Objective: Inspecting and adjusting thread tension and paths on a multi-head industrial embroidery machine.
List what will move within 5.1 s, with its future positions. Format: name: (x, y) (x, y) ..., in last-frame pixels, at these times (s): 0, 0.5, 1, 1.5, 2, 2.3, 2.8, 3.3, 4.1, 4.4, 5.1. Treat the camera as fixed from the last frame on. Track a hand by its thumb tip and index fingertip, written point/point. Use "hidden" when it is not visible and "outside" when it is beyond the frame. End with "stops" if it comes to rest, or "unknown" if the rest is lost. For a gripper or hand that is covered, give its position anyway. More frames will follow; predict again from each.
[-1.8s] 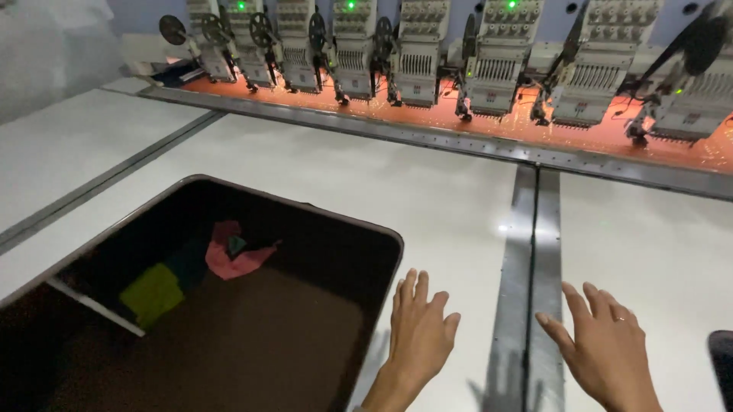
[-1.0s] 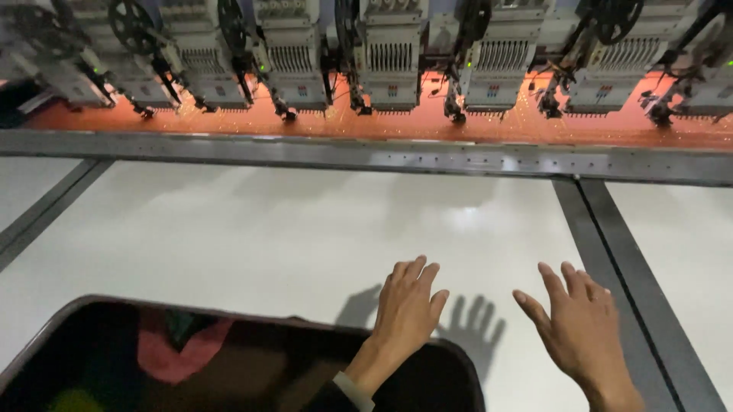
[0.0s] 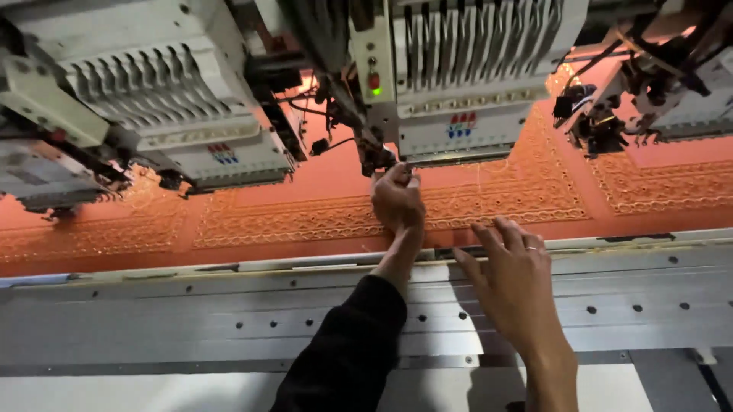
thin gold embroidery thread: (410, 174) (412, 182) (411, 175) (429, 188) hidden hidden hidden hidden hidden hidden hidden
left hand: (415, 175)/(405, 165) (410, 188)/(417, 188) (407, 174)/(409, 169) (425, 188)/(426, 185) (316, 243)/(320, 241) (135, 267)/(145, 259) (170, 237)/(182, 245) (223, 207)/(218, 190) (211, 214)/(218, 216) (217, 258)/(217, 256) (198, 269)/(199, 266)
right hand: (458, 254)/(474, 227) (464, 256)/(472, 227) (468, 258)/(476, 229) (474, 256)/(479, 229) (407, 270)/(413, 237) (237, 293)/(251, 255) (261, 264)/(277, 231) (272, 263)/(281, 235) (263, 260)/(274, 235) (266, 260)/(278, 235) (251, 270)/(267, 248)

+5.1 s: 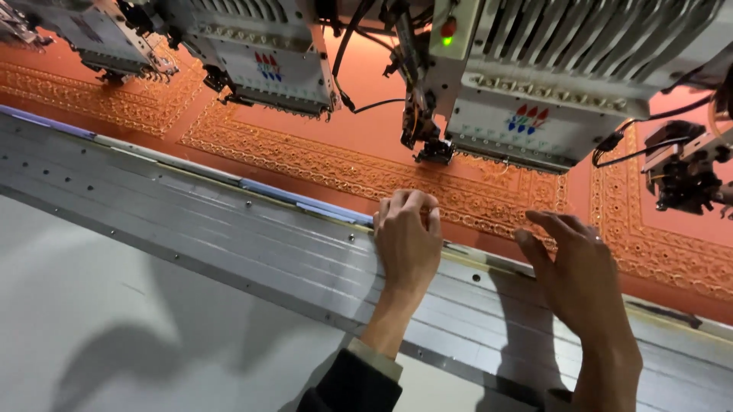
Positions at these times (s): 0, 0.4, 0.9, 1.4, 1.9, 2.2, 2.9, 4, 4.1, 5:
thin gold embroidery thread: hidden hidden (442, 153) (452, 147) (456, 148) (454, 151) (455, 154) (441, 151) (446, 147) (455, 172)
left hand: (433, 208)/(435, 206) (433, 204)/(436, 201) (437, 163)/(444, 150) (452, 153)/(453, 143) (460, 151)/(451, 145) (454, 153)/(444, 145) (461, 161)/(464, 158) (442, 155)/(440, 152) (447, 153)/(442, 147) (456, 177)/(458, 174)
right hand: (520, 234)/(524, 216) (510, 229)/(517, 212) (495, 220)/(500, 211) (495, 218)/(499, 209) (496, 222)/(499, 213) (501, 224)/(502, 213) (506, 221)/(505, 214) (461, 205)/(458, 208) (468, 207)/(467, 209) (488, 206)/(486, 207)

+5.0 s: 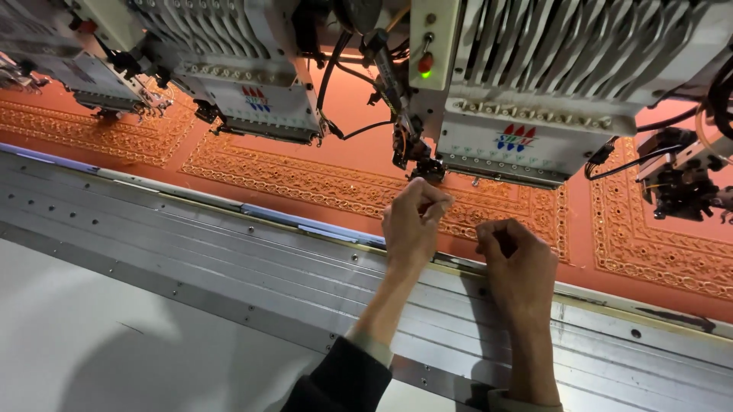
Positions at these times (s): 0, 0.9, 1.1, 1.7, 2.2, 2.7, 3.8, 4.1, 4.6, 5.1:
thin gold embroidery thread: hidden hidden hidden hidden (279, 167) (270, 174) (302, 170) (306, 173) hidden hidden
left hand: (446, 201)/(448, 199) (406, 194)/(403, 178) (295, 218)/(281, 199) (295, 219)/(288, 210) (287, 172)/(278, 158) (267, 178)/(277, 179) (302, 178)/(299, 172) (306, 184)/(314, 189) unknown
right hand: (480, 231)/(478, 232) (440, 229)/(447, 228) (339, 235)/(378, 220) (321, 246)/(363, 227) (331, 253)/(342, 237) (329, 249)/(340, 236) (336, 252)/(342, 238) (341, 255)/(347, 241) (335, 282)/(339, 249) (333, 260)/(314, 270)

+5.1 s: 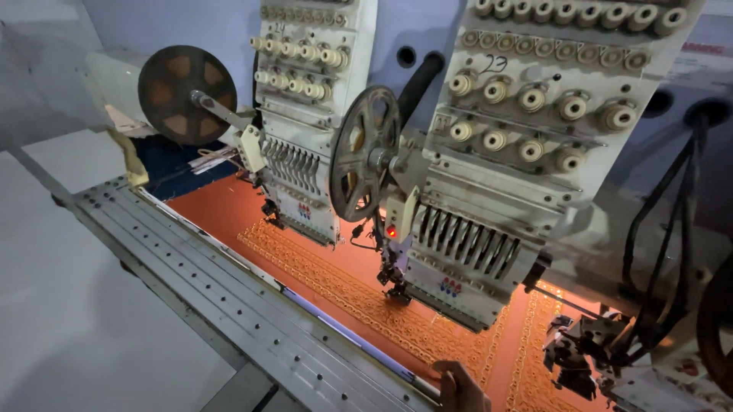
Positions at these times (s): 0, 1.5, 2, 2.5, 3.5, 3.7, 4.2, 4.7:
left hand: (384, 395)/(383, 410) (427, 360)/(431, 334) outside outside/(150, 376) outside outside unknown
right hand: (446, 372)/(432, 374) outside outside outside/(244, 401) outside outside unknown

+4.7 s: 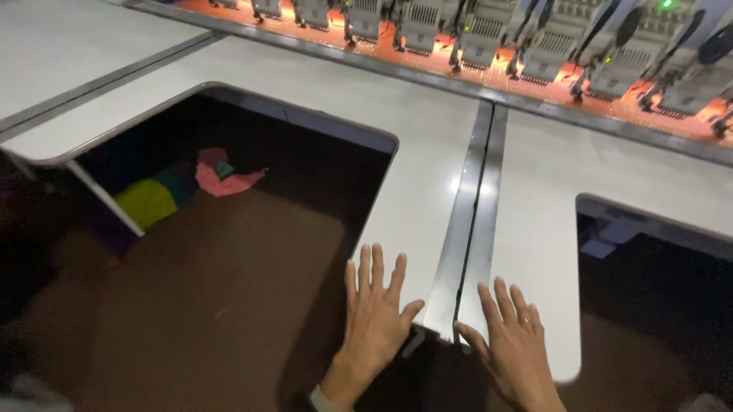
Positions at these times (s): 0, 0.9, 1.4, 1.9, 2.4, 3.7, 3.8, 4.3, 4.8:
left hand: (424, 306)/(404, 257) outside/(389, 393) outside/(388, 387) outside/(408, 365) (412, 332)/(394, 286) (295, 120)/(288, 101) (292, 113)/(286, 94) (285, 95)/(281, 84) (300, 68)/(305, 68)
right hand: (465, 332)/(483, 290) outside/(464, 385) (449, 358)/(468, 326) (458, 370)/(466, 342) (425, 318)/(445, 290) (325, 135)/(336, 116) (322, 127)/(334, 110) (305, 94)/(313, 79) (310, 84)/(315, 75)

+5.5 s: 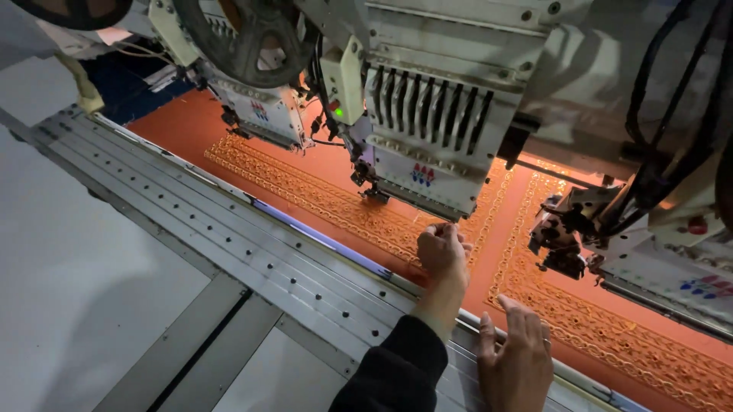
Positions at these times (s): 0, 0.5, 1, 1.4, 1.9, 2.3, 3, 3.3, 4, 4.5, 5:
thin gold embroidery thread: (452, 228) (536, 411) outside outside hidden hidden hidden hidden hidden hidden hidden
left hand: (450, 227)/(458, 232) outside outside outside outside outside outside outside outside outside outside
right hand: (485, 320)/(501, 297) (540, 357)/(535, 337) outside outside outside outside outside outside outside outside outside

